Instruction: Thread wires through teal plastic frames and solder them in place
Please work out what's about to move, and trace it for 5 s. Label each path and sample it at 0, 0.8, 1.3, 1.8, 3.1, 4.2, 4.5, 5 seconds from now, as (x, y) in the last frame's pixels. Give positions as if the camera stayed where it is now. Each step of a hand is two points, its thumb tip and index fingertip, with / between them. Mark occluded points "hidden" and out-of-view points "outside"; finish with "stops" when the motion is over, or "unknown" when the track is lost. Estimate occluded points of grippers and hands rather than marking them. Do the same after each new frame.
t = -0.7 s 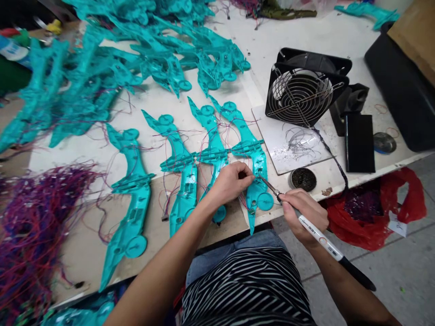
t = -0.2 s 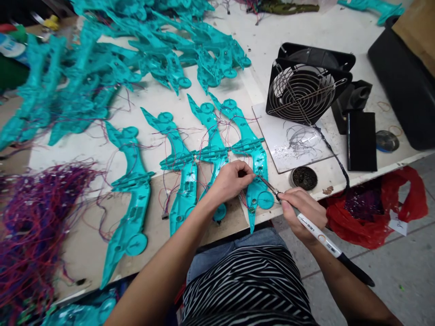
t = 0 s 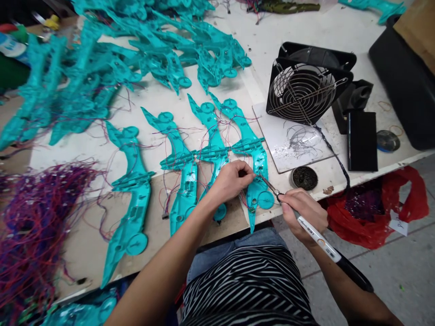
soldering iron: (317, 236) (324, 239) (315, 236) (314, 238) (322, 225) (321, 241) (322, 239) (325, 232)
left hand: (254, 175)/(252, 178) (257, 176)/(253, 179) (257, 177)/(254, 180) (257, 177)/(254, 179) (257, 176)/(254, 179) (256, 177)/(254, 180) (256, 177)/(254, 181) (268, 187)/(268, 181)
right hand: (282, 203)/(276, 200) (290, 206)/(282, 202) (285, 205)/(278, 201) (286, 207)/(277, 201) (288, 194)/(283, 187) (288, 206)/(284, 203) (290, 205)/(283, 200) (291, 198)/(285, 192)

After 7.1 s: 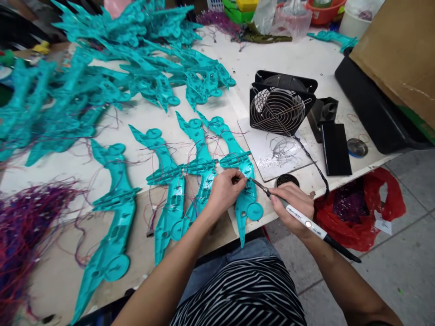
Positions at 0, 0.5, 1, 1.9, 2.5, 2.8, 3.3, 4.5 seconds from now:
soldering iron: (304, 220) (308, 219) (306, 218) (255, 203) (272, 223) (245, 213) (197, 239) (125, 264)
teal plastic frame: (237, 160) (237, 160) (237, 160) (235, 161) (234, 165) (217, 171) (167, 182) (82, 216)
teal plastic frame: (203, 166) (203, 166) (203, 166) (202, 167) (212, 167) (208, 168) hidden hidden
left hand: (244, 179)/(244, 182) (244, 179)/(243, 183) (244, 180)/(244, 183) (208, 210)/(201, 199) (210, 211)/(201, 193) (218, 199)/(203, 184) (170, 226)/(152, 204) (58, 251)/(90, 232)
right hand: (274, 197)/(267, 193) (277, 194)/(269, 190) (275, 194)/(268, 191) (248, 190)/(245, 180) (244, 207)/(256, 194) (224, 208)/(234, 191) (175, 233)/(183, 213) (81, 273)/(118, 232)

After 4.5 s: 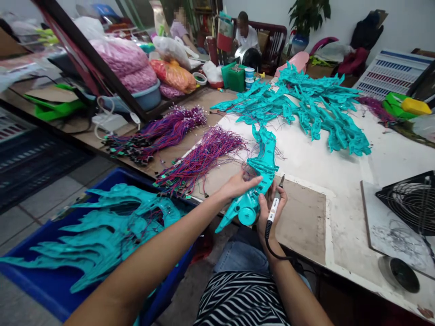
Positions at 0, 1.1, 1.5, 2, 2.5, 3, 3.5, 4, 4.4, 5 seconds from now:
soldering iron: (274, 208) (286, 244) (277, 239) (275, 237) (269, 245) (259, 251) (266, 246) (265, 245) (219, 263) (136, 280)
teal plastic frame: (264, 167) (116, 226) (72, 276) (84, 268) (87, 269) (92, 266) (90, 268) (104, 256) (97, 266) (84, 276)
left hand: (263, 177)/(257, 176) (131, 266)/(146, 233) (97, 279)/(106, 261) (102, 275)/(116, 258) (102, 268)/(118, 256) (110, 258)/(121, 248) (71, 280)/(90, 275) (91, 235)/(65, 247) (65, 276)/(79, 282) (97, 272)/(115, 259)
right hand: (262, 194)/(276, 189) (253, 238)/(275, 213) (251, 230)/(266, 210) (249, 228)/(264, 207) (243, 238)/(256, 218) (232, 248)/(245, 224) (240, 241)/(252, 221) (241, 238)/(251, 220) (200, 252)/(195, 247) (110, 299)/(111, 272)

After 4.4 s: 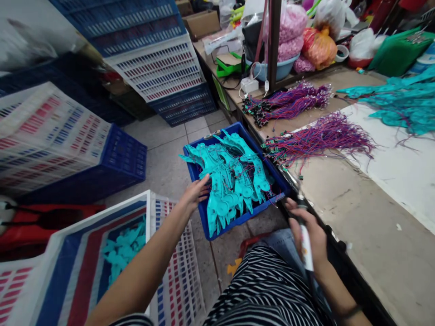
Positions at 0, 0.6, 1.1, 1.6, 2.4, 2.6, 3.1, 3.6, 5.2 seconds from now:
soldering iron: (305, 243) (236, 201) (234, 192) (229, 184) (268, 184) (283, 182) (295, 178) (253, 158) hidden
teal plastic frame: (219, 177) (210, 175) (204, 178) (199, 174) (228, 158) (243, 152) (259, 147) (232, 143) (244, 149)
blue plastic bin: (237, 179) (237, 179) (237, 179) (237, 179) (232, 184) (227, 184) (216, 193) (208, 192) (207, 183)
left hand: (209, 171)/(208, 179) (220, 180)/(227, 179) (218, 182)/(221, 182) (215, 175)/(224, 181) (206, 204)/(203, 195) (194, 203)/(194, 193) (185, 173)/(188, 166) (189, 158)/(193, 152) (236, 147)/(225, 152)
right hand: (288, 219)/(288, 213) (223, 200)/(227, 186) (215, 194)/(228, 178) (212, 196)/(222, 171) (244, 189)/(256, 163) (257, 187)/(270, 156) (268, 182)/(283, 153) (245, 164)/(248, 144) unknown

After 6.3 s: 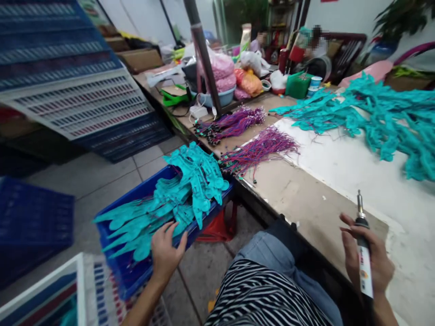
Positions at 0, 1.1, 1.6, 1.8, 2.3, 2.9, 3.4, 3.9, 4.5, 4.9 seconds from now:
soldering iron: (364, 263) hidden hidden (408, 241) outside outside outside (428, 308) (366, 250) (385, 263)
teal plastic frame: hidden hidden hidden hidden hidden (402, 139) (344, 179) (348, 190) (340, 194) (358, 199)
teal plastic frame: hidden hidden (398, 131) (398, 133) (399, 135) (433, 142) (377, 202) (392, 231) (387, 213) (402, 220)
teal plastic frame: hidden hidden hidden hidden outside outside (412, 229) (422, 240) (430, 232) (430, 232)
left hand: (188, 227)/(185, 219) (400, 143)/(391, 128) (382, 150)/(380, 142) (380, 152)/(380, 141) (378, 147)/(373, 138) (394, 147)/(397, 135) (339, 215)/(328, 195) (343, 228)/(327, 206) (311, 217)/(312, 203) (350, 209)/(345, 197)

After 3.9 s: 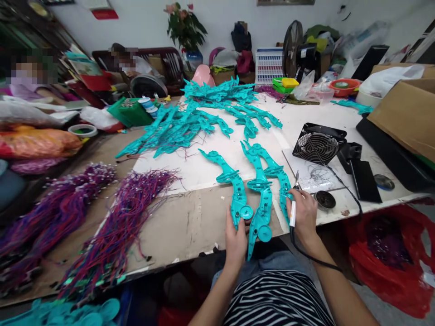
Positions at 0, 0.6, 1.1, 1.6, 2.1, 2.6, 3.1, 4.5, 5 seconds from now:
soldering iron: (294, 210) (262, 210) (271, 208) (269, 201) (272, 207) (273, 208) (271, 212) (255, 221) (255, 222)
teal plastic frame: (260, 185) (252, 177) (260, 173) stops
teal plastic frame: (244, 120) (244, 120) (244, 120) (242, 117) (230, 146) (210, 191) (213, 183) (209, 185) (209, 185)
red and purple wire: hidden hidden hidden hidden hidden hidden hidden (101, 239) (154, 225)
left hand: (241, 214)/(227, 205) (223, 228)/(218, 213) (233, 197)/(228, 189) (256, 127)/(247, 122) unknown
right hand: (287, 199)/(285, 192) (260, 199)/(250, 193) (264, 198)/(261, 190) (260, 199)/(260, 193) (261, 198)/(263, 190) (259, 201)/(264, 190) (259, 202)/(261, 193) (241, 222)/(243, 204) (241, 219)/(242, 205)

